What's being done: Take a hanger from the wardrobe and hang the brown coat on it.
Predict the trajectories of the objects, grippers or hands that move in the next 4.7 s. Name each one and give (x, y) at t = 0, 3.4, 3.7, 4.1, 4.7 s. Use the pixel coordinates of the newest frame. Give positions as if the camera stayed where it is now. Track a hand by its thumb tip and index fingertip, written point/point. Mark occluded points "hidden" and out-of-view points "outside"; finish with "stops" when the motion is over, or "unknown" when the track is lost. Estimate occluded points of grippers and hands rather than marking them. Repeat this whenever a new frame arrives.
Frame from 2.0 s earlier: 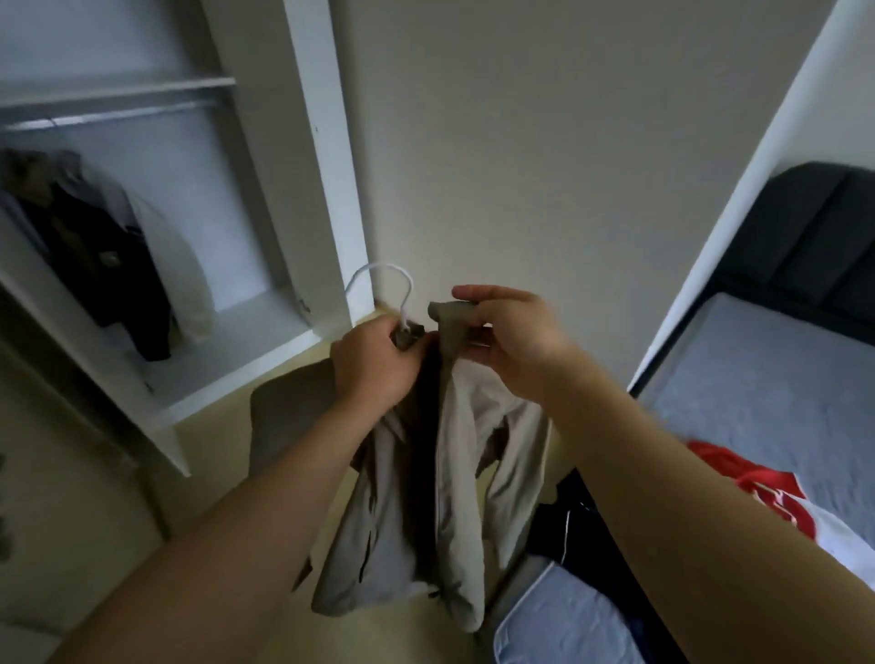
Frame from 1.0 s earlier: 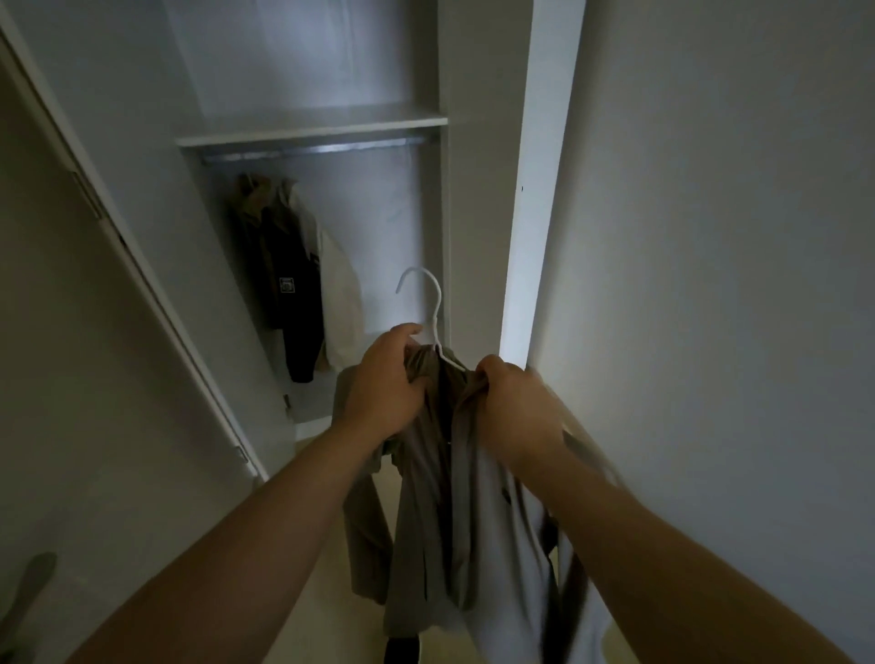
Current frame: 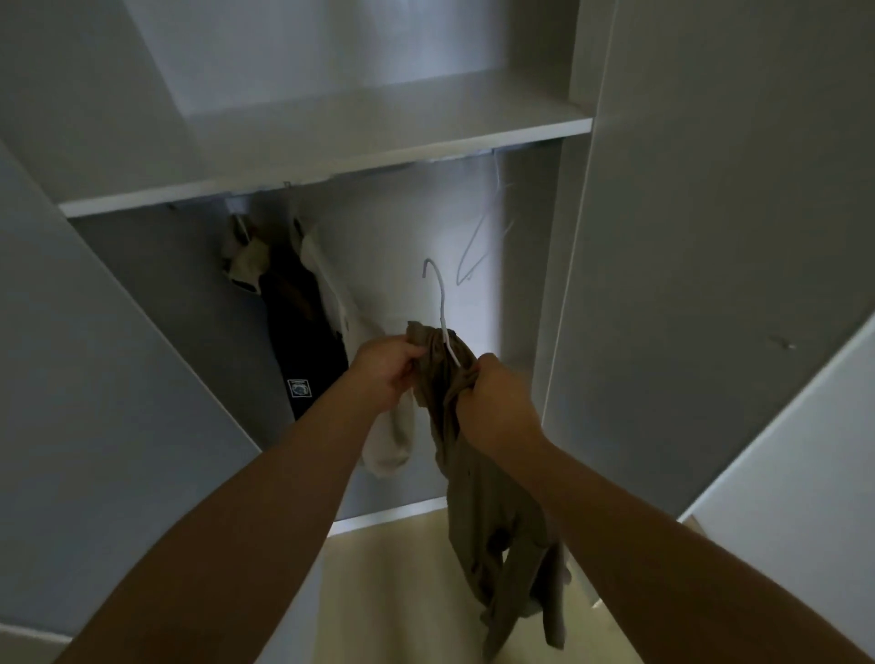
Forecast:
brown zip-up coat: (485, 486) (432, 283) (429, 287) (427, 291) (423, 300)
white wire hanger: (451, 353) (436, 255) (433, 257) (425, 262) (410, 260)
left hand: (425, 356)/(432, 344) (415, 241)/(394, 247) (404, 251)/(399, 256) (400, 266)/(392, 271) (394, 305)/(390, 299)
right hand: (469, 379)/(470, 378) (463, 265)/(470, 269) (445, 237)/(447, 231) (440, 242)/(438, 239) (401, 245)/(406, 242)

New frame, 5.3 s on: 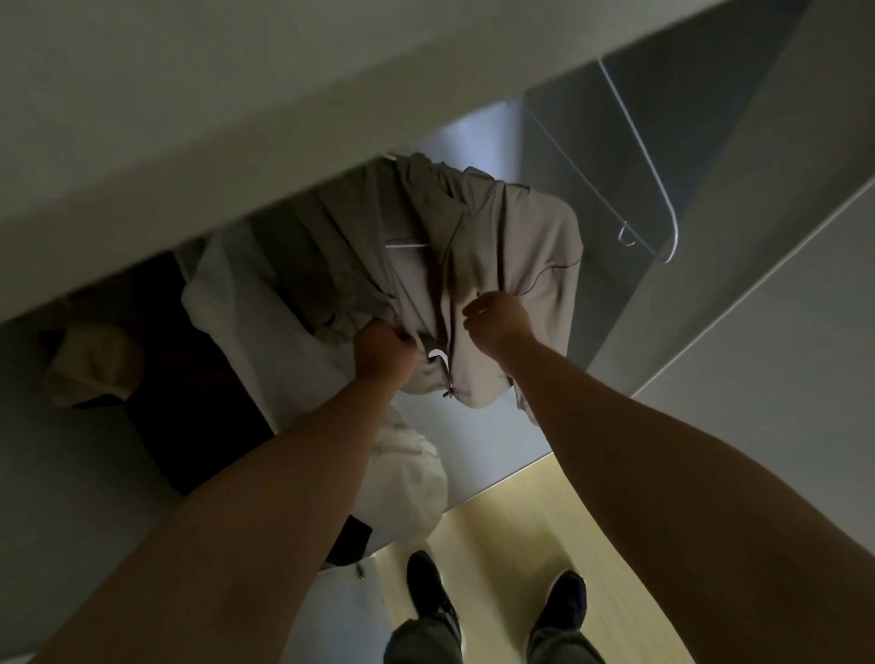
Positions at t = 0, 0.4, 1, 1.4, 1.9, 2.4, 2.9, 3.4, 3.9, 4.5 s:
brown zip-up coat: (431, 281) (427, 266) (463, 322) (470, 337) (478, 336) (471, 329) (472, 332) (470, 328) (472, 335) (466, 349)
left hand: (402, 334)/(393, 333) (428, 343)/(421, 339) (433, 398)/(442, 390) (457, 406)/(462, 398) (461, 398)/(462, 397) (460, 396)/(464, 389) (457, 393)/(457, 388) (458, 401)/(455, 395) (454, 401)/(451, 393) (455, 391)/(455, 394)
right hand: (473, 321)/(465, 317) (467, 362)/(472, 371) (450, 406)/(464, 423) (449, 415)/(463, 407) (489, 384)/(483, 389) (464, 401)/(466, 396) (463, 391)/(464, 391) (466, 389)/(467, 385) (467, 386)/(466, 384) (456, 392)/(455, 389)

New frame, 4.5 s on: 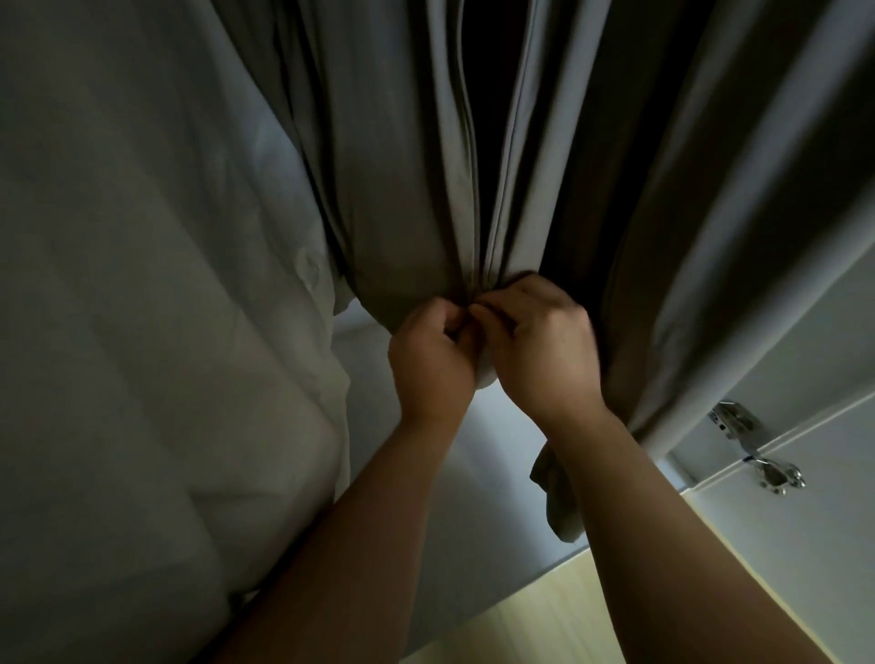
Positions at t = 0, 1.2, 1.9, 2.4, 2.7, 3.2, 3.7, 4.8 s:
brown zip-up coat: (526, 178) (558, 110) (554, 65) outside outside outside outside outside
left hand: (471, 322)/(470, 329) (492, 247)/(496, 253) (493, 254)/(504, 246) (524, 197)/(540, 191) (528, 163)/(521, 180) (531, 85)/(519, 105) outside outside
right hand: (483, 304)/(479, 302) (514, 212)/(524, 198) (513, 218)/(516, 246) (551, 150)/(558, 185) (609, 1)/(640, 25) outside outside unknown

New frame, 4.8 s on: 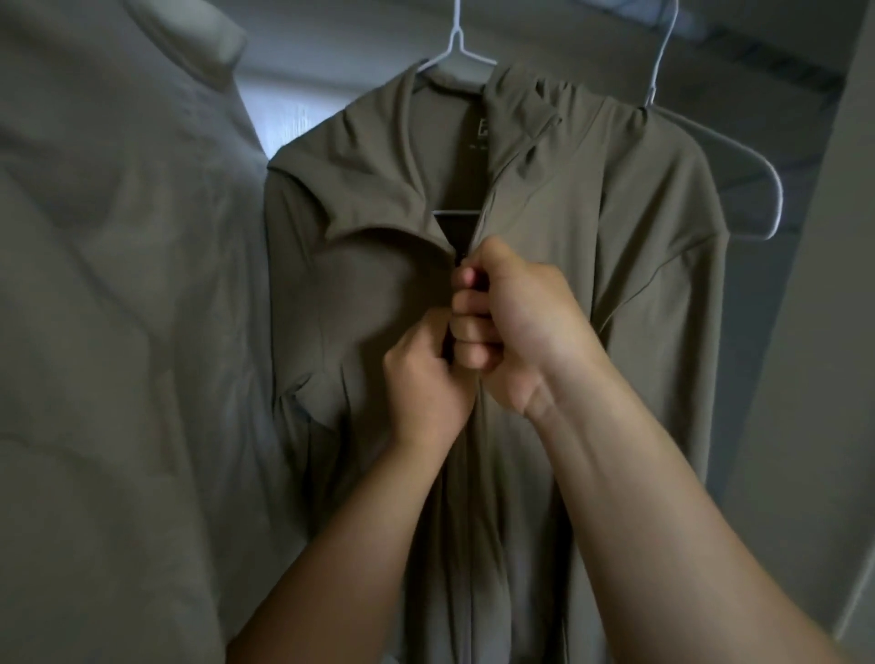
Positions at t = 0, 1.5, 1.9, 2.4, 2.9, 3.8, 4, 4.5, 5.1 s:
brown zip-up coat: (492, 411) (470, 323) (465, 296) (454, 270) (457, 257) (457, 200) (466, 236) (475, 284) (482, 308)
left hand: (466, 334)/(465, 337) (365, 73)/(385, 119) (342, 51)/(355, 65) (427, 56)/(406, 104) (413, 114)/(431, 99) (401, 59)/(425, 41) (389, 58)/(381, 122) (282, 76)/(282, 146) (279, 101)/(280, 182)
right hand: (468, 257)/(472, 275) (552, 110)/(550, 141) (576, 81)/(578, 141) (513, 36)/(513, 81) (522, 88)/(515, 111) (565, 22)/(566, 58) (571, 63)/(575, 111) (590, 90)/(619, 118) (645, 84)/(653, 151)

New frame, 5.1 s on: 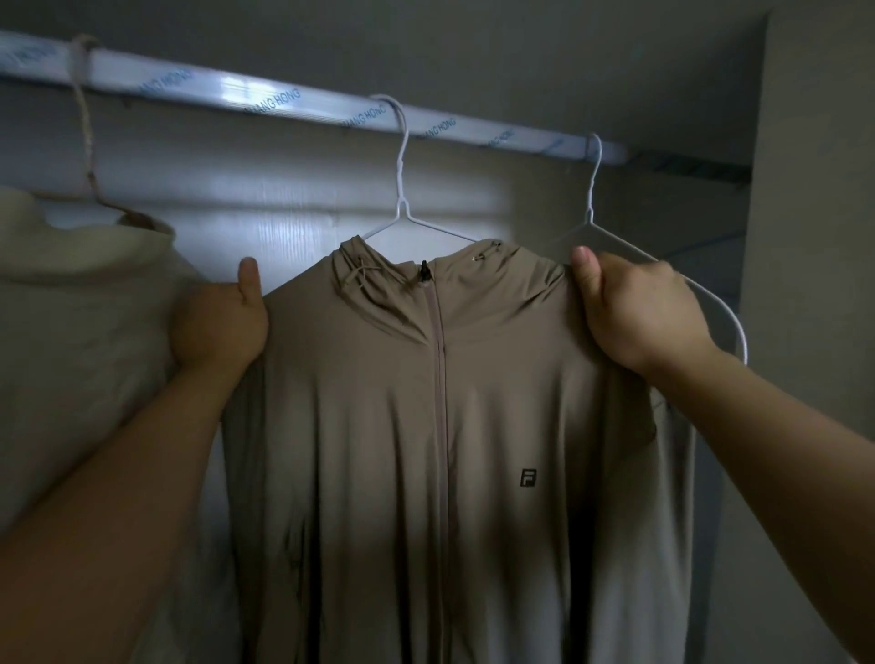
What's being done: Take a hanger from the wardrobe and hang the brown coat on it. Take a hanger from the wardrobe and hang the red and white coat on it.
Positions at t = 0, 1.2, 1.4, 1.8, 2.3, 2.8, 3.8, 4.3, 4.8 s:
brown zip-up coat: (451, 472) (387, 509) (420, 494) (361, 447) (361, 447) (361, 447) (361, 447) hidden hidden
white wire hanger: (405, 222) (251, 159) (270, 188) (272, 218) (272, 218) hidden hidden hidden hidden
white wire hanger: (615, 246) (615, 246) (615, 246) (613, 283) (617, 264) (663, 392) hidden hidden hidden
left hand: (240, 257)/(244, 326) (364, 240)/(331, 262) (403, 240)/(386, 249) (675, 418)/(682, 420) (570, 327)/(580, 334) (650, 378)/(578, 345) outside unknown
right hand: (577, 248)/(594, 290) (384, 268)/(427, 355) (560, 224)/(554, 273) (695, 280)/(718, 287) (716, 251)/(705, 289) (842, 376)/(832, 441) unknown

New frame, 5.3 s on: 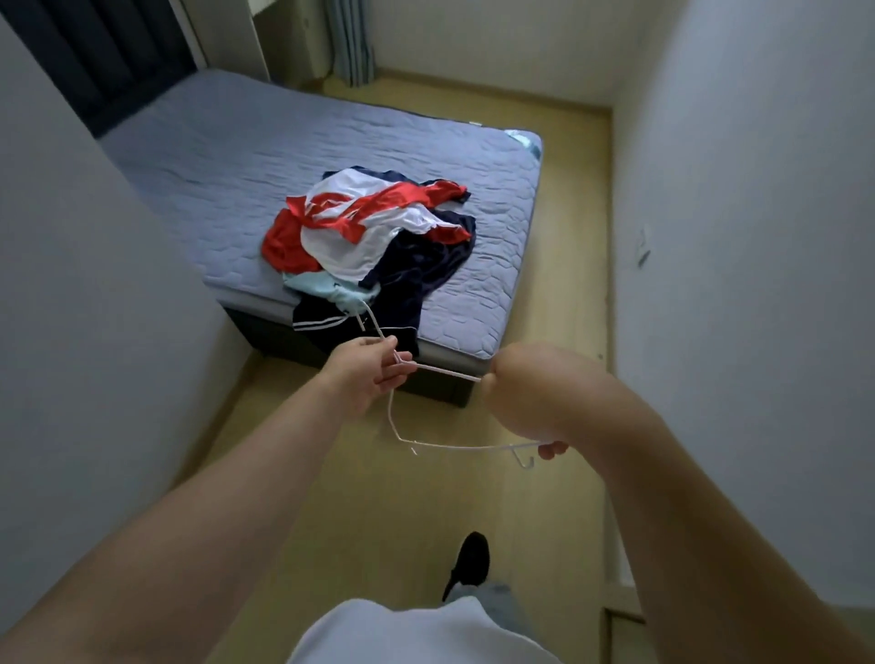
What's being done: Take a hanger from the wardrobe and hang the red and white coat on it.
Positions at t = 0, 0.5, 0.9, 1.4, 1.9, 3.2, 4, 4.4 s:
white wire hanger: (451, 404) (477, 244) (489, 194) (479, 160) (440, 187) (425, 49) (457, 26) (500, 51)
red and white coat: (376, 216) (376, 216) (376, 216) (376, 216) (376, 216) (413, 163) (424, 181) (447, 208)
left hand: (393, 345)/(397, 351) (436, 209)/(440, 208) (465, 152)/(457, 153) (471, 131)/(468, 129) (372, 190)/(373, 193) (414, 60)/(417, 36) (429, 83)/(427, 72) (439, 131)/(441, 138)
right hand: (511, 385)/(515, 406) (532, 245)/(544, 247) (513, 182)/(517, 184) (474, 161)/(469, 161) (437, 186)/(433, 181) (409, 73)/(418, 61) (428, 8)/outside (465, 11)/outside

